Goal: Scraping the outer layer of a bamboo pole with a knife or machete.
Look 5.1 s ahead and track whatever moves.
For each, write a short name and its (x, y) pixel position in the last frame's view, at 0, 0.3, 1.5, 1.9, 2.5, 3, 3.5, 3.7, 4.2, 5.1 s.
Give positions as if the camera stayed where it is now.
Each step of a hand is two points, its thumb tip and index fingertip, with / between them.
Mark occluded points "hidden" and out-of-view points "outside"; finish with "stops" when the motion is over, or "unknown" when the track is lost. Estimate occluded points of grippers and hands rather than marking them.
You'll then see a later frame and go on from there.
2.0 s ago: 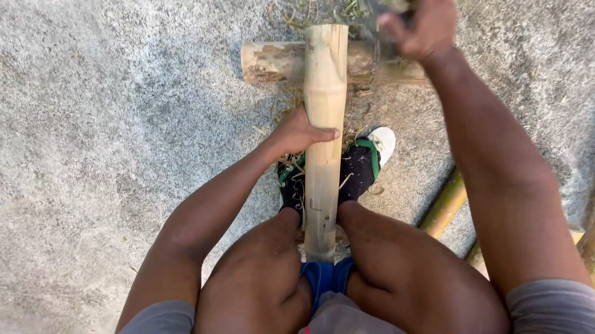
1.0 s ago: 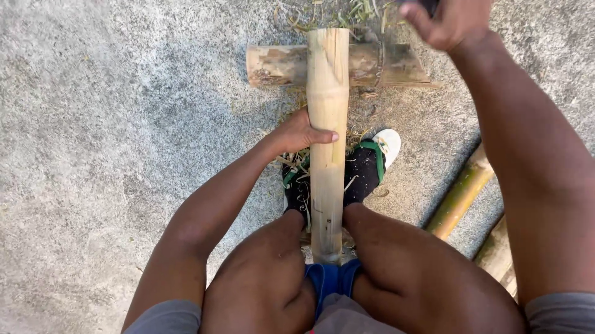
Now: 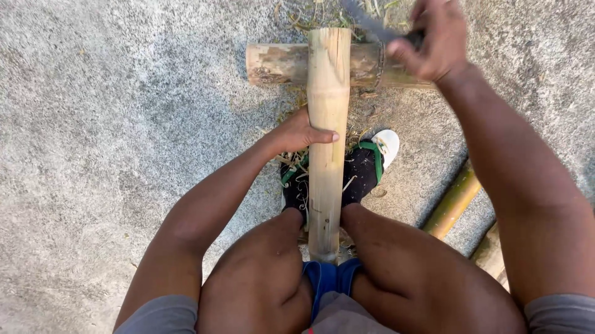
pale scraped bamboo pole: (326, 146) (326, 144) (325, 141) (329, 134) (328, 129) (344, 111) (505, 122) (575, 149) (516, 182) (516, 182)
curved knife with dark handle: (379, 33) (341, 45) (334, 94) (372, 27) (425, 66) (401, 99) (554, 100) outside (558, 143) (391, 102)
left hand: (338, 138)/(335, 110) (336, 135)/(334, 108) (346, 134)/(305, 105) (345, 162)/(317, 133) (333, 133)/(342, 128) (349, 133)/(339, 118) (444, 129)/(448, 69) (393, 128)/(385, 92) (415, 170)/(404, 149) (400, 140)/(398, 140)
right hand: (395, 45)/(412, 28) (365, 71)/(382, 40) (352, 105)/(370, 67) (392, 49)/(414, 32) (420, 92)/(430, 99) (357, 132)/(380, 120) (525, 76)/(540, 61) (565, 129)/outside (478, 174)/(510, 173) (476, 246)/(514, 259)

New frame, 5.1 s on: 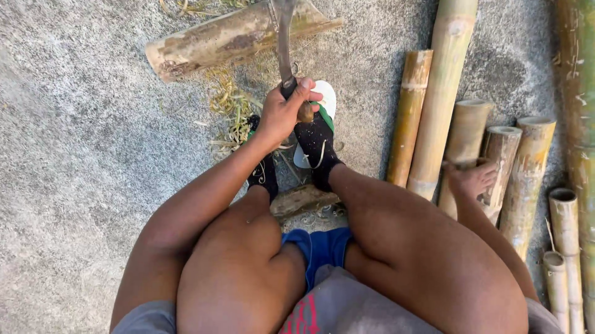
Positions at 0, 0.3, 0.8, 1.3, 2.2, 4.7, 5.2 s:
curved knife with dark handle: (284, 54) (278, 62) (261, 48) (145, 46) (153, 71) hidden hidden
brownish-green bamboo pole: (459, 167) (451, 178) (467, 100) (307, 46) (262, 101) (274, 89) (274, 89)
left hand: (304, 86)/(313, 89) (296, 95)/(304, 97) (284, 86)/(293, 86) (186, 59)/(208, 57) (176, 69)/(196, 67) unknown
right hand: (449, 167)/(486, 166) (436, 175)/(471, 169) (548, 9)/(479, 9) outside (250, 68)/(274, 55) outside outside

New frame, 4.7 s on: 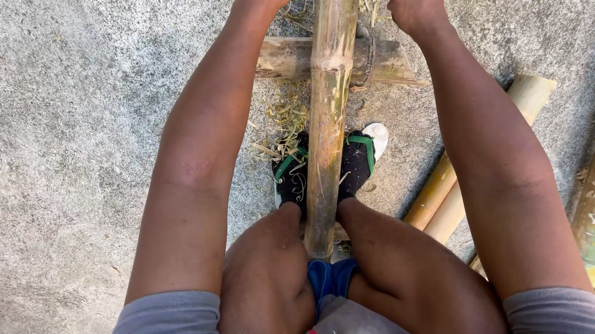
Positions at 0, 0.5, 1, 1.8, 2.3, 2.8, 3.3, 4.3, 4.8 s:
curved knife with dark handle: hidden hidden (368, 20) (347, 44) (350, 38) (352, 32) (336, 106) hidden hidden
right hand: (396, 5)/(403, 9) outside/(409, 5) (376, 27)/(382, 38) (370, 56)/(377, 68) (406, 14)/(409, 24) (373, 41)/(377, 48) (357, 124)/(364, 131) (397, 7)/(399, 11) unknown

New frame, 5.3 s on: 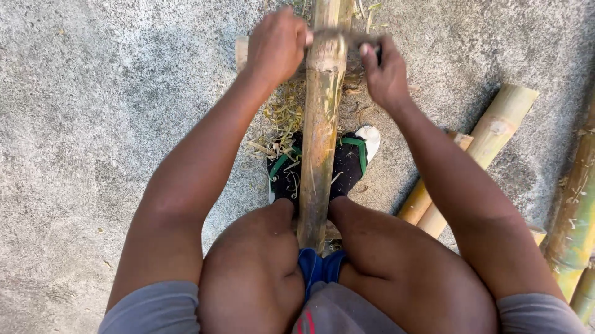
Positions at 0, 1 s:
right hand: (364, 44)/(367, 52) outside/(375, 2)

